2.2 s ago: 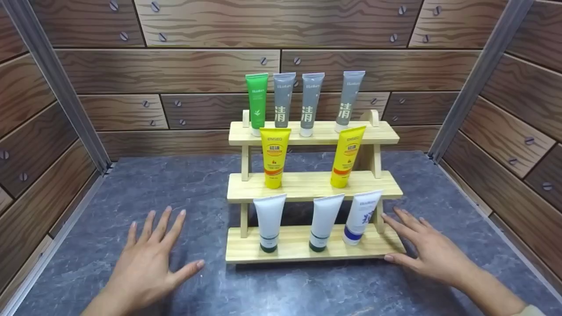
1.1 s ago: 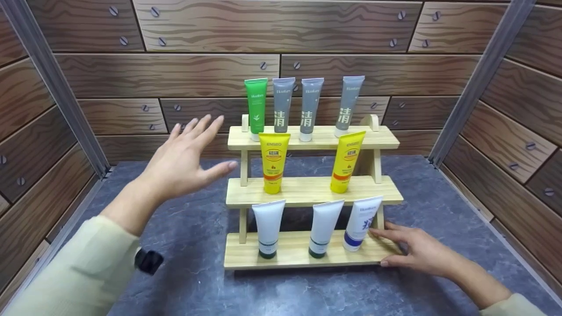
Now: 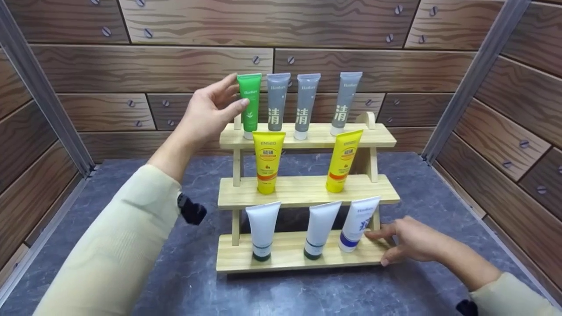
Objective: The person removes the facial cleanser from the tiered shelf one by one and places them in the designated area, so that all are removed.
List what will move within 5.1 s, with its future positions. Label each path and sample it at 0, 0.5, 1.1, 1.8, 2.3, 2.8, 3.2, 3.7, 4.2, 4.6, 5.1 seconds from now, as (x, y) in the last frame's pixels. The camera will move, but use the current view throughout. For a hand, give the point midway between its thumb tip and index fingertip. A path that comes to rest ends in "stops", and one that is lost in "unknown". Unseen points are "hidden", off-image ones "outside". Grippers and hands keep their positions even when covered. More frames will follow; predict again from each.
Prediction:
green cleanser tube: (250, 104) (250, 105) (249, 106) (222, 102) (188, 116) (180, 140) (181, 156) (187, 173) (194, 185) (197, 193) (205, 202)
left hand: (253, 94) (258, 94) (259, 95) (229, 86) (194, 96) (186, 119) (188, 136) (198, 158) (204, 171) (208, 178) (217, 188)

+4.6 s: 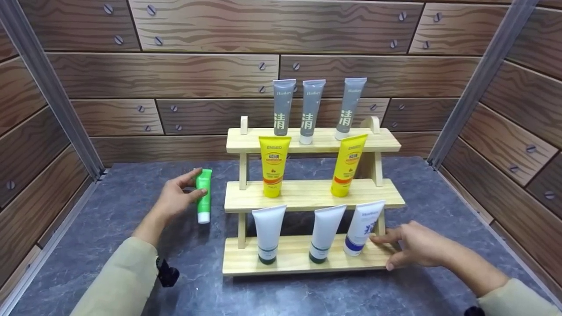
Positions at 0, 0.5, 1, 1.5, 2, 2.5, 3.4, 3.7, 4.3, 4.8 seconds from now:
green cleanser tube: (204, 196) (210, 205) (212, 208) (210, 211) stops
left hand: (215, 182) (223, 191) (225, 195) (224, 199) (223, 200) (222, 200) (215, 201) (210, 199) (200, 181) (207, 157)

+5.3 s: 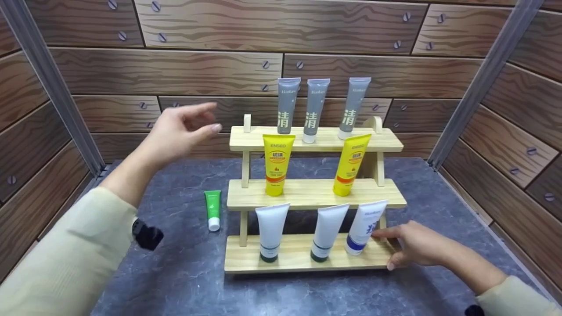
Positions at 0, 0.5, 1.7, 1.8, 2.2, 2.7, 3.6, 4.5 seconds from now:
gray cleanser tube: (287, 108) (287, 108) (285, 108) (285, 108) (286, 108) (285, 108) (253, 97) (194, 124)
left hand: (231, 122) (277, 101) (299, 102) (299, 104) (301, 108) (296, 109) (265, 93) (204, 117)

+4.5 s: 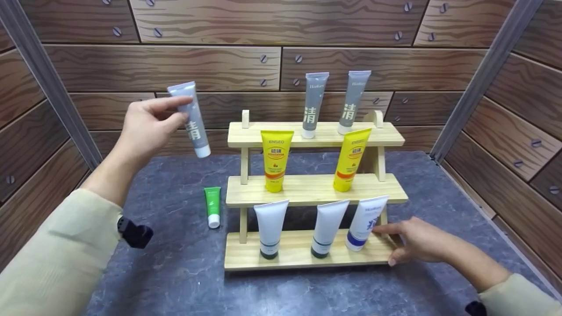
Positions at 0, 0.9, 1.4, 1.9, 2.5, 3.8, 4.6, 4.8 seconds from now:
gray cleanser tube: (192, 120) (169, 149) (167, 163) (170, 173) (176, 185) (192, 204) (193, 211) (194, 211)
left hand: (201, 113) (178, 142) (176, 155) (181, 163) (187, 174) (204, 195) stops

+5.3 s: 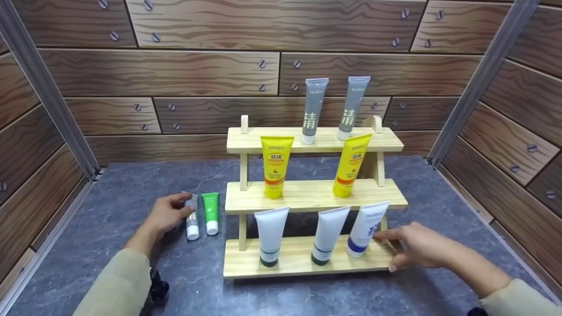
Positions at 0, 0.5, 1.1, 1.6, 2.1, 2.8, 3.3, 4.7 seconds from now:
left hand: (203, 204) (204, 203) (203, 203) (203, 204) (200, 206) (185, 193) (189, 168) unknown

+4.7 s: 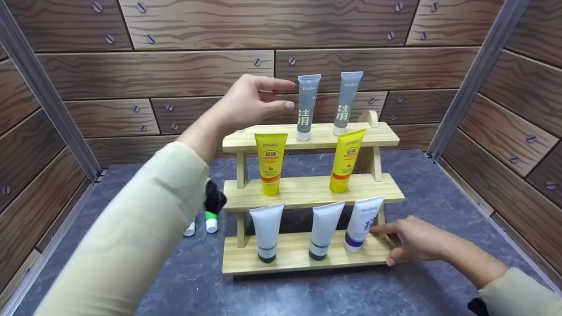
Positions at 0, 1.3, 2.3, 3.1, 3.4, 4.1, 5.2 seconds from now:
gray cleanser tube: (306, 106) (306, 107) (256, 97) (209, 96) (193, 106) (165, 127) (150, 167)

